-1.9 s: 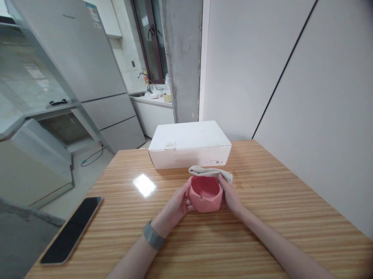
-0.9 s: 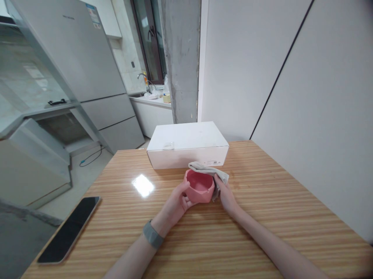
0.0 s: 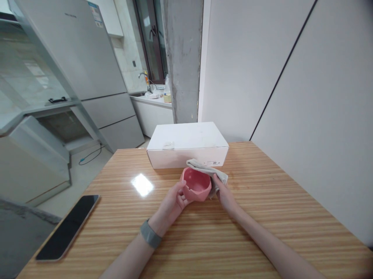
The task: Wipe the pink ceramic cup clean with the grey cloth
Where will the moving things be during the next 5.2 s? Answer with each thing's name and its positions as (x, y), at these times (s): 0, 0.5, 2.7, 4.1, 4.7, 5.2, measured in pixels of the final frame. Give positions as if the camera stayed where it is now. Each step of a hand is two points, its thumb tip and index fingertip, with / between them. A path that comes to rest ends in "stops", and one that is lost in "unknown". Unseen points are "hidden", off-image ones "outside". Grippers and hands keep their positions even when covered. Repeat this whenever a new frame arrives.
pink ceramic cup: (196, 184) (204, 194) (203, 191) (202, 191) (199, 190) (198, 188)

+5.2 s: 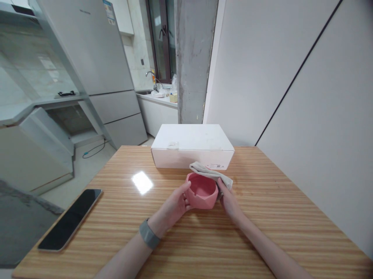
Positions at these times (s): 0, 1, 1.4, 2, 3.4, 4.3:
pink ceramic cup: (202, 191) (199, 192) (197, 188) (202, 200) (201, 194) (197, 187)

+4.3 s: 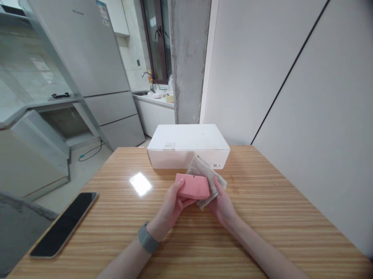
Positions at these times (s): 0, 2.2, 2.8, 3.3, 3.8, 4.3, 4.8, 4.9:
pink ceramic cup: (193, 187) (196, 179) (192, 182) (193, 180) (195, 179) (190, 183) (193, 178) (195, 178)
left hand: (183, 178)/(193, 179) (186, 181)/(183, 169) (189, 184)/(182, 170) unknown
right hand: (213, 174)/(201, 175) (220, 172)/(211, 171) (217, 175)/(207, 172) (216, 175)/(207, 172) (220, 172)/(208, 171) (219, 173)/(205, 170) (220, 171)/(208, 170) (220, 171)/(209, 170)

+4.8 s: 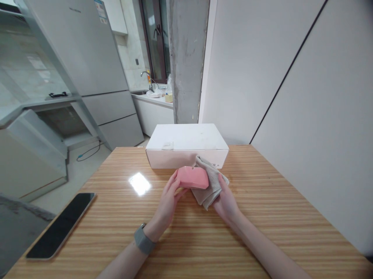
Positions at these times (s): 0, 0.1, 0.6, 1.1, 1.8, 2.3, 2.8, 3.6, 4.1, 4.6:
left hand: (179, 178)/(182, 170) (182, 179)/(181, 170) (183, 179)/(184, 176) (189, 183)/(174, 171) (185, 183)/(190, 175) (194, 189)/(177, 168) (191, 191)/(180, 167) (191, 185)/(178, 170) (184, 182)/(182, 169) (187, 186)/(179, 171)

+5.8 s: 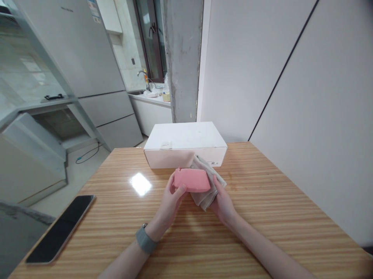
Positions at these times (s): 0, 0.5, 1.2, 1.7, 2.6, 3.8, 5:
pink ceramic cup: (192, 181) (184, 178) (188, 174) (188, 179) (193, 179) (193, 179) (196, 177)
left hand: (185, 183)/(181, 168) (188, 184)/(172, 166) (174, 175)/(181, 170) (188, 185)/(176, 168) (180, 179)/(181, 169) (179, 179)/(175, 168) (180, 178)/(181, 170)

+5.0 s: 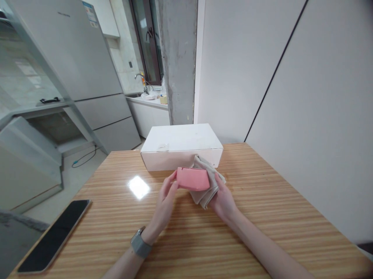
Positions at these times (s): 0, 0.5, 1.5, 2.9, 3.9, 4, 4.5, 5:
pink ceramic cup: (193, 179) (190, 185) (191, 178) (192, 182) (186, 182) (189, 181) (194, 190) (189, 193)
left hand: (176, 180)/(178, 172) (184, 191)/(183, 175) (176, 180)/(174, 169) (180, 185)/(176, 168) (187, 188)/(173, 170) (179, 182)/(175, 170) (192, 196)/(188, 175) (189, 195)/(194, 182)

